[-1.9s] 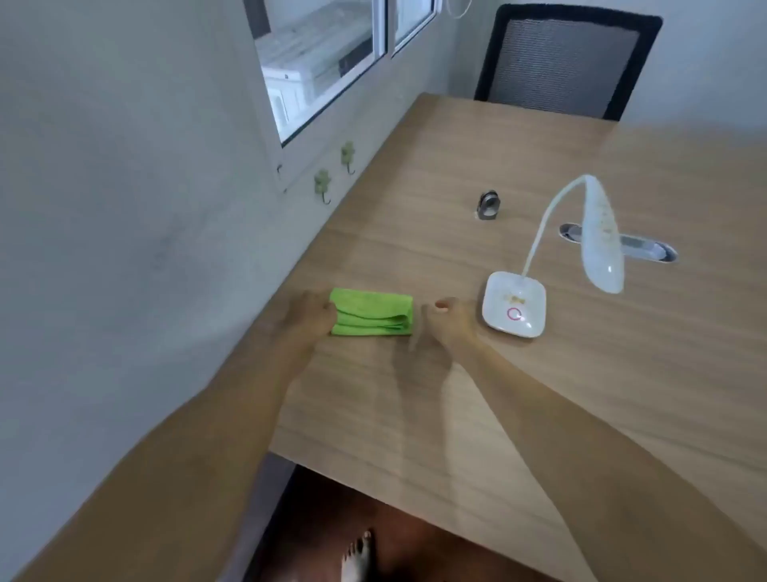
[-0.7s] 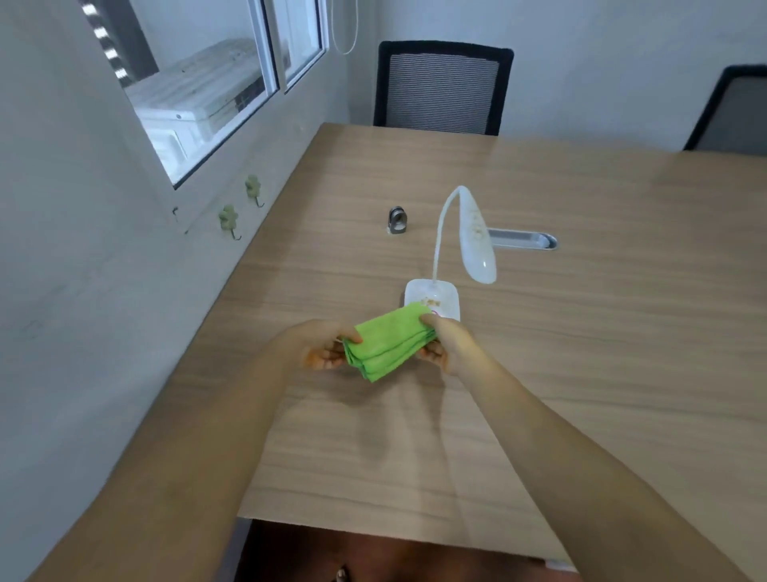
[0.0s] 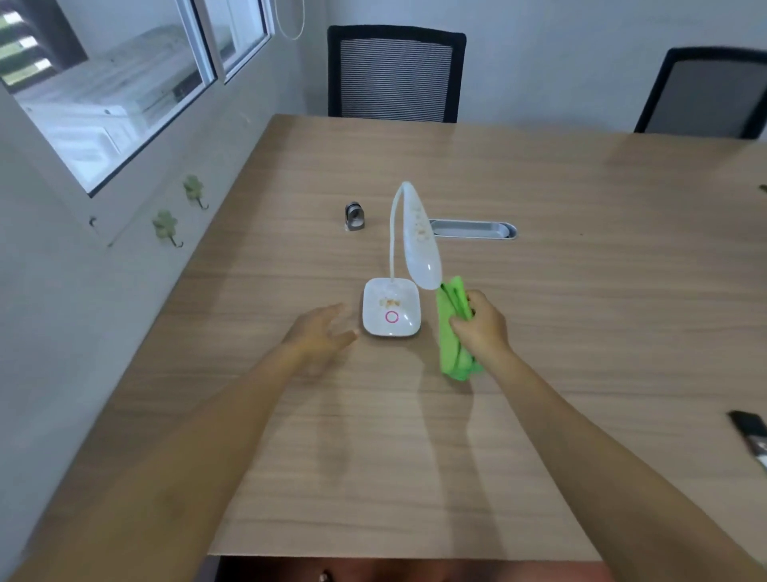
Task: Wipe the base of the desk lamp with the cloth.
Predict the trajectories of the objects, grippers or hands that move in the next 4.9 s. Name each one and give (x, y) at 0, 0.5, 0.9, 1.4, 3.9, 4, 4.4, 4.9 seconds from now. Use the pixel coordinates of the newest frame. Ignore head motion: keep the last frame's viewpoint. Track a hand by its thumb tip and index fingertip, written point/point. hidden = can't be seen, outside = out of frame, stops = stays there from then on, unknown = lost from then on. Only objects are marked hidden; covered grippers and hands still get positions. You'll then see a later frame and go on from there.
green cloth: (455, 329) (397, 295) (404, 338) (404, 312) hidden (377, 310) (369, 295) (368, 336)
left hand: (357, 332)/(342, 307) (368, 324)/(366, 296) (367, 324)/(366, 296) (369, 325)/(366, 295) (333, 331)/(320, 304) (324, 333)/(313, 308) stops
right hand: (456, 320)/(455, 302) (422, 303)/(410, 291) (431, 349)/(405, 337) (430, 323)/(405, 309) unknown

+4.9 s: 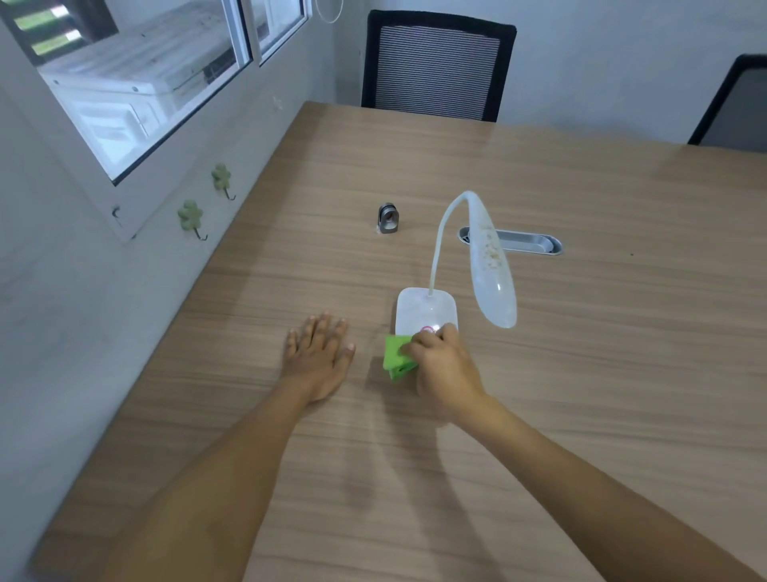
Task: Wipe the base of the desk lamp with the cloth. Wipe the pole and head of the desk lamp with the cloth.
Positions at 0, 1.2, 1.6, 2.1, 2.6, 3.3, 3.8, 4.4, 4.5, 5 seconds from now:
green cloth: (401, 355) (442, 353) (441, 375) (402, 357) (374, 283) (395, 347) (395, 344) (358, 246) (358, 215) (438, 171)
left hand: (350, 343)/(342, 317) (367, 355)/(354, 309) (407, 360)/(411, 346) (382, 363)/(381, 334) (347, 303)/(354, 274) (345, 356)/(379, 338) (357, 362)/(380, 345) (344, 244)/(334, 242) (337, 220)/(335, 210) (399, 196)/(418, 151)
right hand: (429, 390)/(409, 370) (456, 363)/(439, 338) (449, 372)/(441, 343) (440, 373)/(426, 360) (460, 358)/(450, 319) (456, 357)/(442, 323) (456, 358)/(441, 325) (529, 158)/(474, 166) (513, 161)/(454, 186) (494, 166)/(454, 198)

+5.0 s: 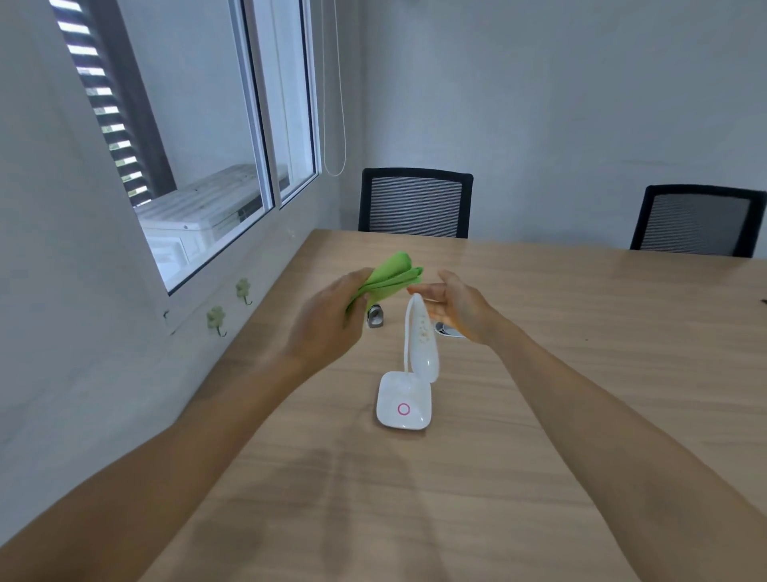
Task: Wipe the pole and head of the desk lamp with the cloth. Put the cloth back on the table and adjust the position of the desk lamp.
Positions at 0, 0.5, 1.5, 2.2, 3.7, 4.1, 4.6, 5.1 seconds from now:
green cloth: (386, 280) (422, 310) (409, 302) (408, 380) (339, 405) (317, 433) stops
left hand: (361, 296)/(372, 268) (365, 334)/(414, 318) (360, 314)/(395, 292) (349, 377)/(386, 371) (305, 417)/(325, 401) (304, 464)/(318, 448) (333, 460)/(331, 439) (329, 455)/(330, 434)
right hand: (433, 274)/(406, 297) (443, 267)/(407, 298) (440, 266)/(409, 293) (442, 266)/(408, 294) (454, 378)/(446, 371) (453, 458)/(457, 431) (429, 436)/(434, 402) (402, 430)/(417, 402)

